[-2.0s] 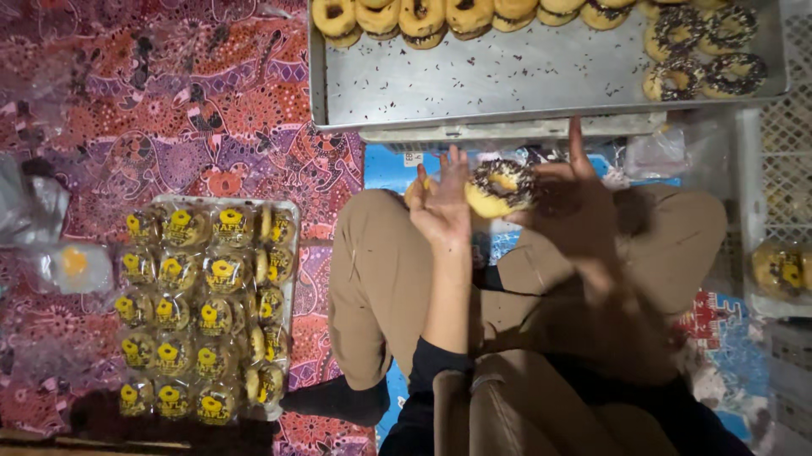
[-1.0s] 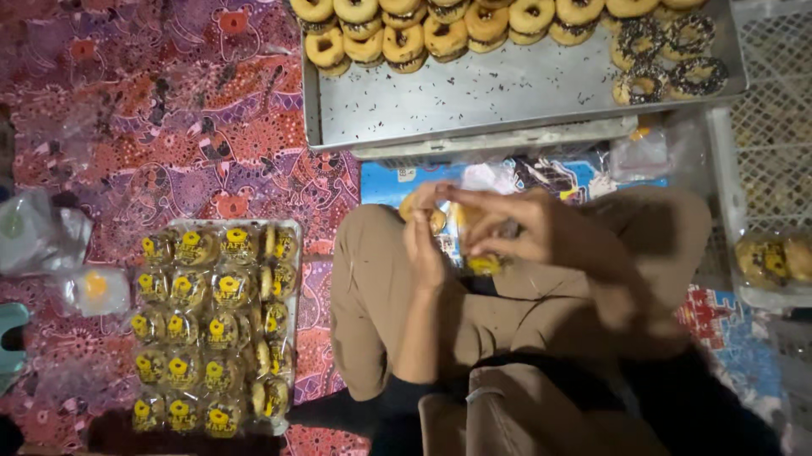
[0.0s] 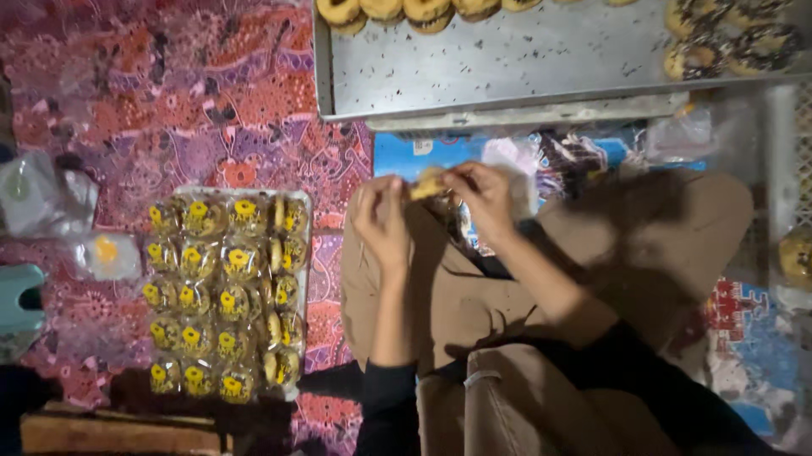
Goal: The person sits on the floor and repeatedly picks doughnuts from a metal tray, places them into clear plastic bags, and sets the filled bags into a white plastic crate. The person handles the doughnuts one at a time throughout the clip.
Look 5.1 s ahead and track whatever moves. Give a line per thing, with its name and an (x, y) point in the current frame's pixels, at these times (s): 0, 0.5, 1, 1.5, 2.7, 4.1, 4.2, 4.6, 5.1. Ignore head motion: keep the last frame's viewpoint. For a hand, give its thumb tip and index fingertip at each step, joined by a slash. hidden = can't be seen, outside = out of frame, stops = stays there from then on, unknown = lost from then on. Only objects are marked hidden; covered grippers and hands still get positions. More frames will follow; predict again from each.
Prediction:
chocolate sprinkle doughnut: (430, 186) (443, 175) (459, 187) (422, 233) outside hidden hidden hidden hidden
clear bag with yellow logo: (430, 190) (443, 182) (457, 193) (422, 233) outside hidden hidden hidden hidden
bagged doughnut: hidden hidden hidden (428, 246) outside hidden hidden hidden hidden
bagged doughnut: hidden hidden hidden (435, 261) (810, 171) hidden hidden hidden hidden
chocolate sprinkle doughnut: (697, 60) (697, 60) (697, 60) (697, 60) (697, 60) (697, 60) (697, 60) (697, 60) (726, 8)
clear bag with yellow logo: hidden hidden hidden hidden hidden (501, 178) (513, 189) (578, 161) (483, 155)
left hand: (399, 185)/(393, 189) (436, 170)/(410, 143) (457, 186)/(436, 174) (443, 280)/(387, 229) (802, 189)/outside (502, 193)/(477, 190) (502, 173)/(462, 164) (541, 159)/(550, 151) (447, 155)/(454, 145)
right hand: (446, 187)/(445, 187) (452, 182)/(463, 185) (464, 193)/(471, 194) (441, 264)/(432, 213) outside (505, 171)/(504, 172) (517, 172)/(511, 170) (551, 213)/(556, 196) (686, 33)/outside

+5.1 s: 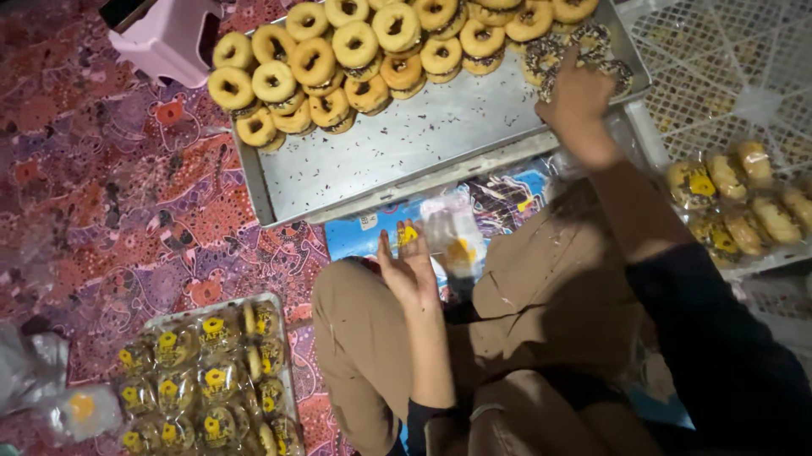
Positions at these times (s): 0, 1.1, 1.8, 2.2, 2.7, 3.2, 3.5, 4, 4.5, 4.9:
chocolate sprinkle doughnut: (556, 86) (432, 263) (452, 276) (455, 273) (388, 316) (377, 290) (402, 248) (397, 255) stops
clear bag with yellow logo: (411, 234) (407, 255) (448, 272) (454, 270) (390, 308) (379, 293) (403, 249) (397, 254) stops
chocolate sprinkle doughnut: (544, 57) (544, 57) (544, 57) (544, 57) (544, 57) (544, 57) (544, 57) (544, 57) (544, 56) (479, 220)
clear bag with yellow logo: hidden hidden hidden hidden hidden hidden (453, 260) (472, 227) (404, 240) (411, 233)
left hand: (379, 242)/(384, 231) (374, 267)/(377, 243) (399, 261)/(386, 242) (450, 319)/(444, 310) (345, 277)/(352, 275) (358, 294)/(361, 297) (398, 239)/(373, 226) (446, 219)/(448, 210) (377, 237)/(382, 231) (376, 227)/(387, 213)
right hand: (535, 108)/(577, 43) (438, 280)/(474, 213) (455, 302)/(439, 291) (480, 305)/(475, 289) (456, 287)/(428, 259) (431, 267)/(432, 267) (455, 247)/(459, 247) (476, 275)/(455, 239) (521, 76)/(559, 18) (487, 243)/(519, 155)

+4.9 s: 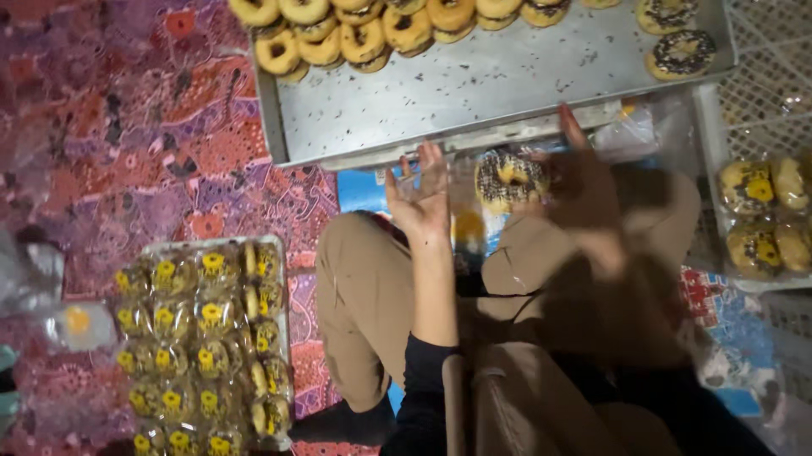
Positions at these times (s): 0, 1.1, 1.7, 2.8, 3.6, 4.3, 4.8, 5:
chocolate sprinkle doughnut: (510, 179) (490, 255) (408, 260) (396, 205) stops
clear bag with yellow logo: (425, 184) (485, 265) (407, 258) (396, 206) stops
chocolate sprinkle doughnut: (681, 54) (681, 54) (681, 54) (681, 54) (580, 69) (425, 209) (483, 239) (469, 244)
clear bag with yellow logo: hidden hidden hidden (494, 186) (422, 189) (421, 201) (481, 236) (472, 242)
left hand: (388, 173)/(401, 160) (476, 284)/(466, 279) (381, 215)/(386, 217) (481, 184)/(485, 172) (390, 183)/(404, 168) (408, 208)/(377, 189) (471, 278)/(457, 275) (452, 276)/(443, 268)
right hand: (513, 205)/(566, 106) (502, 286)/(491, 261) (448, 237)/(440, 214) (496, 222)/(480, 201) (572, 104)/(600, 41) (439, 225)/(451, 185) (486, 282)/(479, 271) (484, 279)/(475, 264)

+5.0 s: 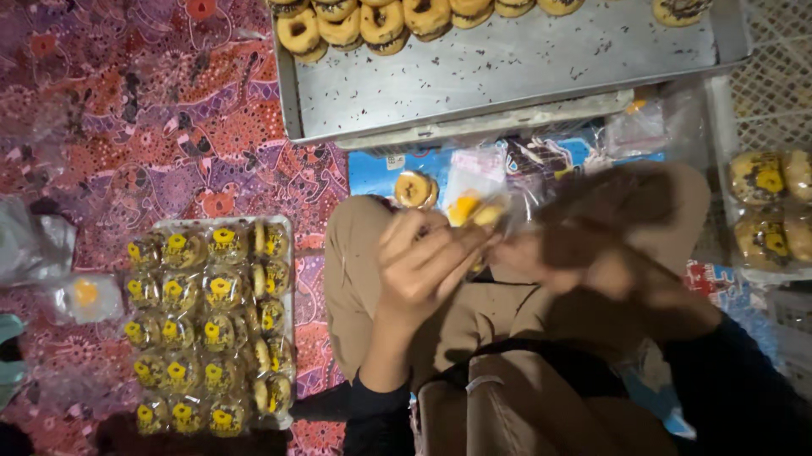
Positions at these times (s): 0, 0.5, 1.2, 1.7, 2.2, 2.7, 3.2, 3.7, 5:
chocolate sprinkle doughnut: (424, 195) (424, 195) (419, 251) (414, 296) outside outside outside hidden hidden
chocolate sprinkle doughnut: (411, 189) (411, 189) (409, 238) (407, 279) outside outside outside hidden hidden
clear bag with yellow logo: (411, 189) (411, 189) (408, 235) (406, 276) hidden hidden hidden hidden hidden
chocolate sprinkle doughnut: (487, 218) (410, 208) (424, 177) (398, 261) (551, 230) (716, 197) outside hidden hidden
clear bag with yellow logo: (487, 220) (411, 210) (425, 182) (399, 263) (545, 233) (709, 199) outside hidden hidden
chocolate sprinkle doughnut: (681, 8) (681, 8) (681, 8) (681, 8) (681, 8) (681, 8) (681, 8) hidden outside
clear bag with yellow logo: hidden hidden hidden hidden hidden hidden hidden (477, 205) (421, 182)
left hand: (475, 239)/(467, 229) (385, 207)/(383, 215) (430, 171)/(411, 165) (432, 306)/(371, 249) (569, 275)/(565, 221) (498, 239)/(500, 227) (470, 237)/(477, 230) (468, 223)/(455, 209) (395, 176)/(403, 170)
right hand: (500, 254)/(492, 238) (430, 206)/(427, 208) (425, 186)/(448, 177) (409, 311)/(391, 241) outside outside outside outside (626, 16)/outside

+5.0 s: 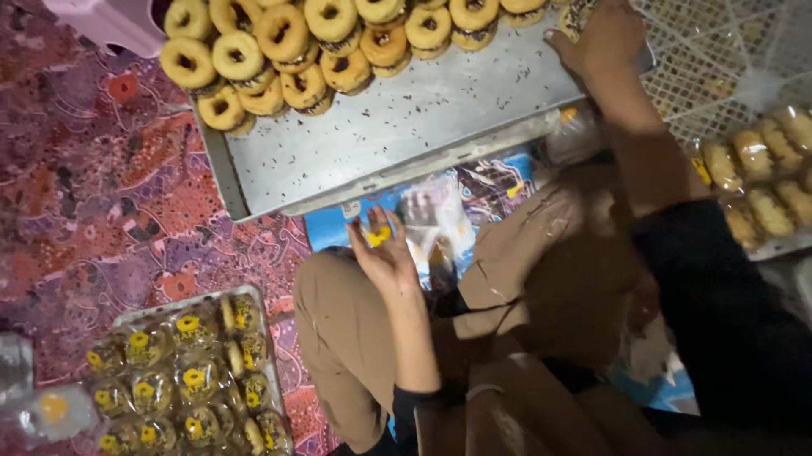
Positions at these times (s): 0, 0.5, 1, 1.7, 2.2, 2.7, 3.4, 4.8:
chocolate sprinkle doughnut: (577, 20) (446, 257) (428, 300) (457, 314) (366, 291) (380, 229) hidden (381, 249)
clear bag with yellow logo: (378, 233) (393, 234) (423, 270) (455, 305) (368, 288) (382, 229) hidden (381, 249)
clear bag with yellow logo: hidden hidden hidden hidden hidden (430, 240) (381, 221) (398, 308)
left hand: (350, 234)/(358, 224) (362, 242)/(372, 217) (378, 277)/(340, 267) (439, 365)/(430, 359) (342, 302)/(342, 304) (370, 227)/(346, 209) (348, 242)/(352, 220) (335, 287)/(323, 267)
right hand: (545, 40)/(598, 9) (457, 275)/(475, 200) (432, 299)/(424, 247) (492, 304)/(476, 292) (396, 288)/(399, 291) (435, 231)/(438, 214) (430, 253)/(410, 246) (405, 310)/(400, 295)

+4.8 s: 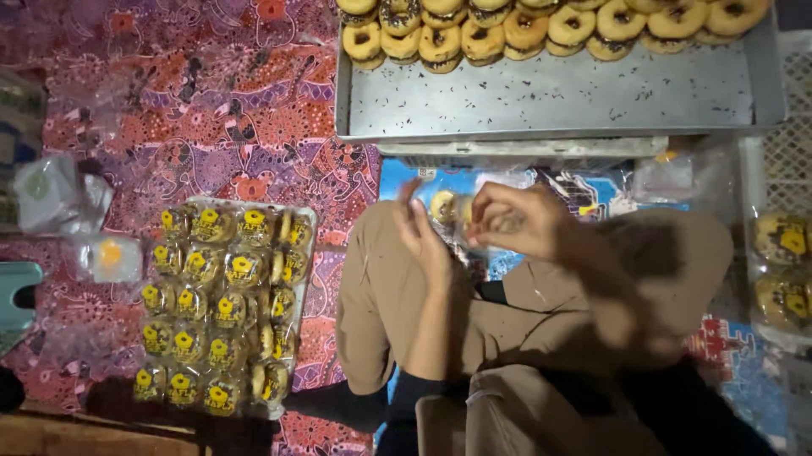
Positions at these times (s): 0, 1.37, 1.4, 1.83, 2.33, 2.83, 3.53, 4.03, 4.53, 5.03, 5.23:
chocolate sprinkle doughnut: (480, 222) (433, 233) (437, 226) (442, 202) stops
clear bag with yellow logo: (475, 224) (432, 234) (436, 228) (443, 202) stops
chocolate sprinkle doughnut: hidden hidden hidden hidden hidden hidden (508, 223) (496, 214) (531, 208) (558, 230) (534, 241)
clear bag with yellow logo: hidden hidden hidden (492, 214) (367, 158) (472, 217) (472, 212) (468, 201) (520, 208) (554, 233) (534, 244)
left hand: (421, 195)/(415, 178) (415, 231)/(410, 240) (419, 225)/(412, 233) (483, 199)/(467, 176) (362, 163)/(370, 157) (454, 218)/(466, 216) (477, 207)/(481, 184) (492, 208)/(483, 176) (492, 214)/(488, 182) (563, 261)/(555, 252) (523, 254)/(524, 239)
right hand: (481, 227)/(481, 213) (483, 237)/(487, 241) (490, 229)/(496, 232) (508, 217)/(498, 211) (403, 126)/(406, 118) unknown

